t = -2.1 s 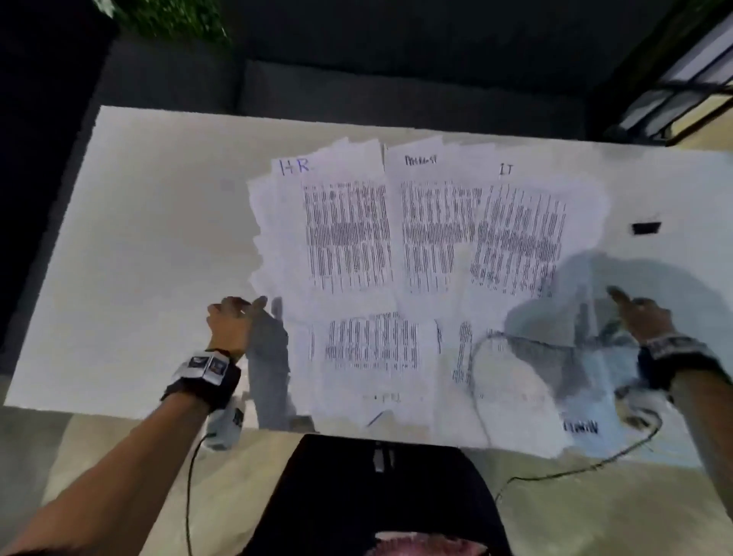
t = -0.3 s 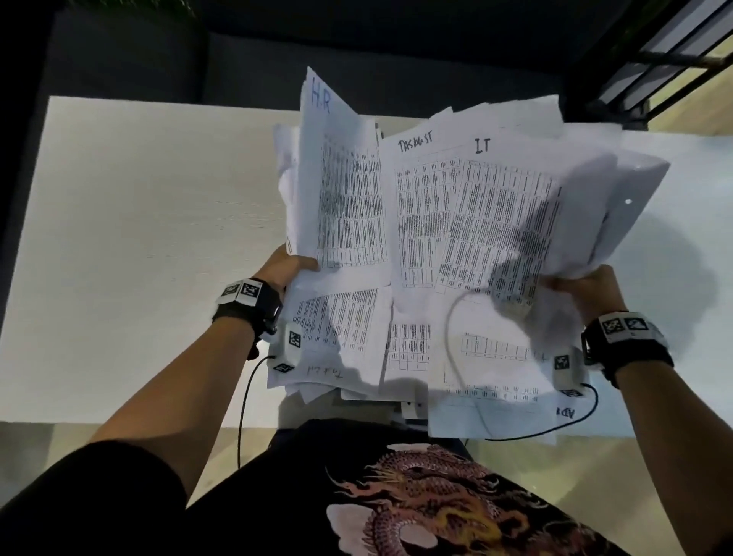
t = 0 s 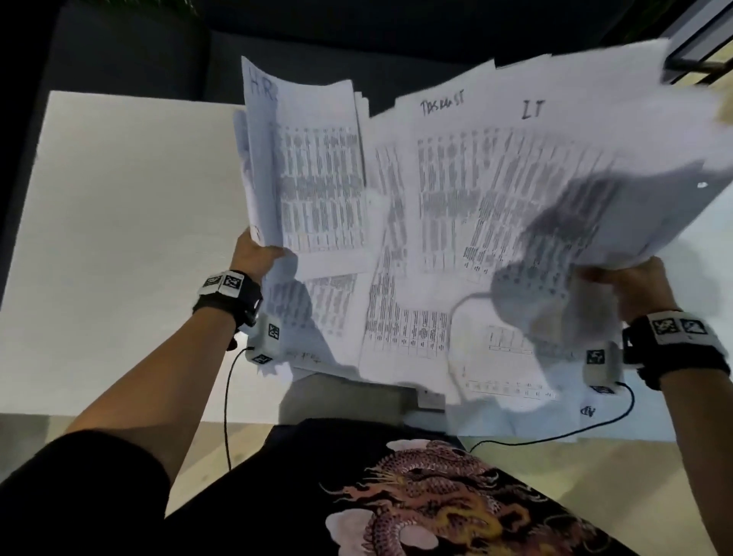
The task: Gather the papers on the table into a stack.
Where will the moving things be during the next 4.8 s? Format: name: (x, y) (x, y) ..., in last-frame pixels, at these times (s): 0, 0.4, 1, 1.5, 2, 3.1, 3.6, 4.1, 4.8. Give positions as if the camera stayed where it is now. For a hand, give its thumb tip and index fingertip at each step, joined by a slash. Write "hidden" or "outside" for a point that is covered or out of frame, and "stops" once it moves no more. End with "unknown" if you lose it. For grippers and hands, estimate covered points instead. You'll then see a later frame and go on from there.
stack of white printed papers: (447, 235) (473, 218) (389, 256) (381, 253) (393, 257) (433, 244) (384, 250) (387, 248) (399, 231)
left hand: (286, 252)/(273, 236) (290, 250)/(269, 233) (307, 232)/(295, 241) (332, 243)/(306, 260) (328, 261)/(314, 262) (326, 270)/(314, 252) (334, 221)/(314, 245) (350, 237)/(317, 250) (358, 239)/(324, 230)
right hand: (579, 265)/(586, 259) (632, 237)/(639, 223) (442, 252)/(477, 241) (421, 249)/(429, 240) (491, 240)/(509, 237) (565, 213)/(573, 215) (408, 251)/(414, 247) (437, 212)/(458, 211) (453, 236)/(462, 226)

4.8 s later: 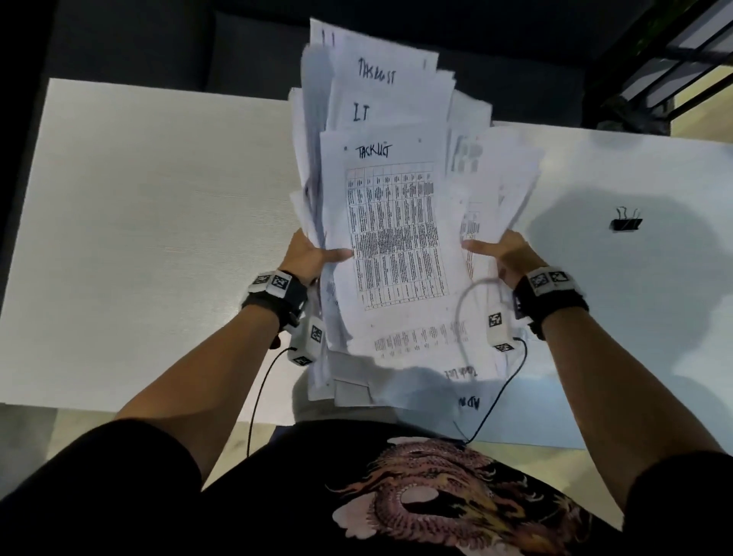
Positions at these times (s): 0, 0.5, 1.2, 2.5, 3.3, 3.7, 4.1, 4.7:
stack of white printed papers: (403, 235) (389, 245) (438, 113) (425, 138) (424, 124) (391, 129) (372, 165) (381, 161)
left hand: (360, 245)/(326, 232) (352, 255)/(330, 251) (355, 161)/(315, 130) (346, 177)/(331, 145) (346, 178)/(318, 133) (336, 194)/(314, 151) (328, 210)/(304, 179) (327, 174)/(312, 145)
right hand: (458, 243)/(468, 231) (426, 259)/(453, 243) (532, 152)/(563, 149) (483, 170)/(498, 173) (466, 183)/(475, 193) (462, 216)/(479, 195) (455, 222)/(472, 213) (465, 168)/(509, 126)

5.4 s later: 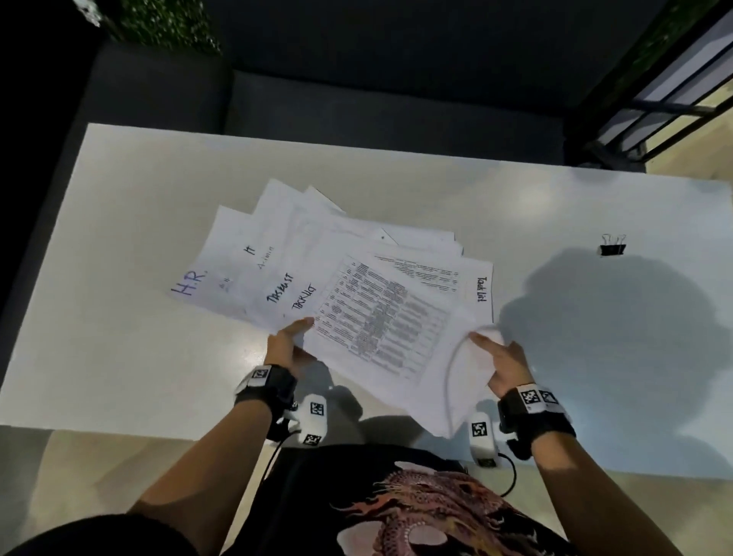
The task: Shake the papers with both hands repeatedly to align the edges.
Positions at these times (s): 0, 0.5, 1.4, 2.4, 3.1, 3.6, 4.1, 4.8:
stack of white printed papers: (361, 298) (348, 288) (360, 292) (388, 320) (400, 305) (399, 308) (416, 304) (446, 211)
left hand: (316, 316)/(310, 322) (303, 307)/(302, 309) (343, 324)/(342, 322) (310, 298)/(294, 294) (328, 302)/(317, 296) (336, 312)/(317, 306) (327, 323)/(327, 295) (318, 263)/(296, 238)
right hand: (469, 337)/(478, 334) (445, 310)/(457, 294) (440, 314)/(445, 311) (454, 318)/(474, 312) (466, 314)/(477, 307) (459, 317)/(484, 309) (497, 315)/(500, 307) (515, 261)/(542, 254)

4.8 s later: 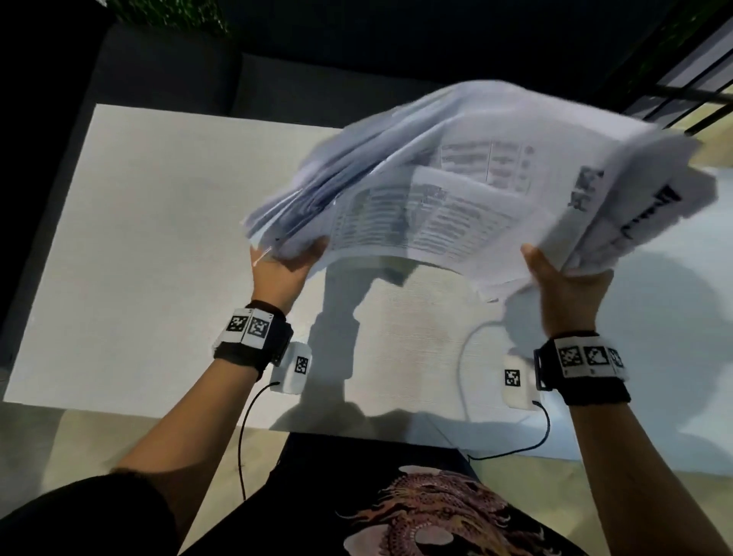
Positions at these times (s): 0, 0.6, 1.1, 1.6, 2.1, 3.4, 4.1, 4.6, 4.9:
stack of white printed papers: (458, 195) (425, 211) (421, 212) (425, 198) (420, 206) (398, 271) (411, 268) (401, 238) (427, 108)
left hand: (325, 247)/(304, 221) (345, 259)/(331, 236) (335, 252)/(318, 221) (338, 236)/(322, 212) (329, 246)/(306, 222) (354, 324)/(353, 322) (386, 264)/(371, 253) (367, 237)/(355, 217) (362, 163)/(335, 127)
right hand: (528, 247)/(556, 241) (491, 255)/(504, 240) (492, 256)/(503, 246) (497, 239)/(513, 232) (495, 250)/(512, 236) (430, 291)/(440, 280) (438, 274)/(446, 252) (431, 240)/(448, 216) (462, 175)/(490, 145)

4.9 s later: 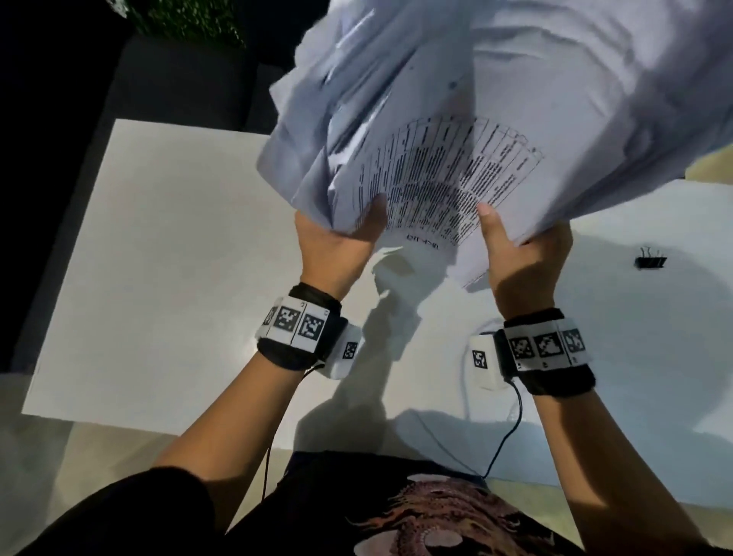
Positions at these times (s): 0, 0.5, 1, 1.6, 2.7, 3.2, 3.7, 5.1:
stack of white printed papers: (452, 143) (415, 217) (429, 150) (416, 194) (392, 215) (383, 180) (380, 228) (404, 267)
left hand: (384, 196)/(358, 161) (382, 245)/(360, 217) (355, 202)/(335, 163) (361, 230)/(343, 198) (365, 221)/(357, 184) (336, 176)/(331, 167) (322, 244)/(316, 234) (328, 288)/(311, 259)
right hand: (486, 208)/(516, 179) (469, 247)/(481, 236) (462, 193)/(496, 169) (453, 224)/(483, 195) (403, 214)/(403, 103) (480, 227)/(537, 183) (456, 274)/(462, 253) (466, 298)/(482, 271)

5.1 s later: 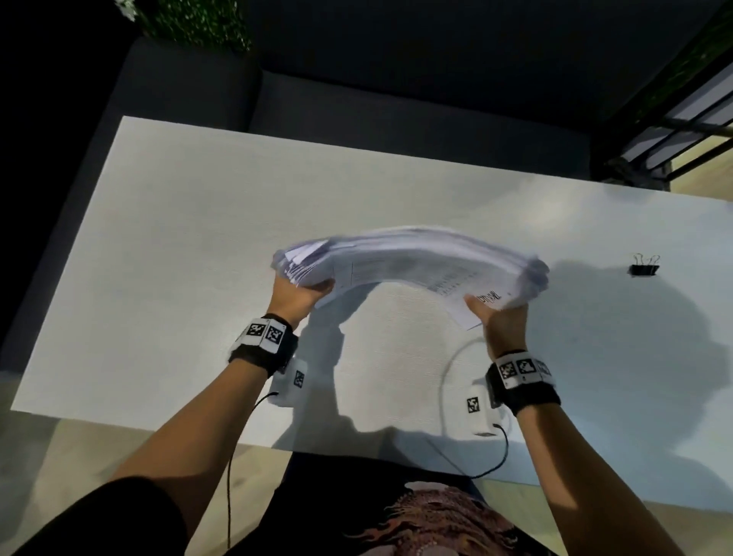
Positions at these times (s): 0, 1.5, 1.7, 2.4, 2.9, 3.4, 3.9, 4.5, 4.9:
stack of white printed papers: (410, 266) (419, 302) (423, 314) (432, 318) (430, 302) (407, 243) (403, 214) (437, 213) (441, 157)
left hand: (334, 285)/(318, 256) (303, 324)/(315, 321) (323, 321)/(332, 329) (325, 376)/(351, 348) (335, 286)/(345, 285) (377, 253)/(369, 243) (372, 245)/(343, 217) (362, 201)/(359, 179) (365, 151)/(369, 116)
right hand: (470, 297)/(486, 270) (447, 319)/(457, 296) (446, 324)/(458, 297) (459, 332)/(470, 307) (454, 311)/(460, 285) (434, 252)/(449, 229) (440, 268)/(453, 253) (510, 191)/(507, 189) (493, 177)/(525, 147)

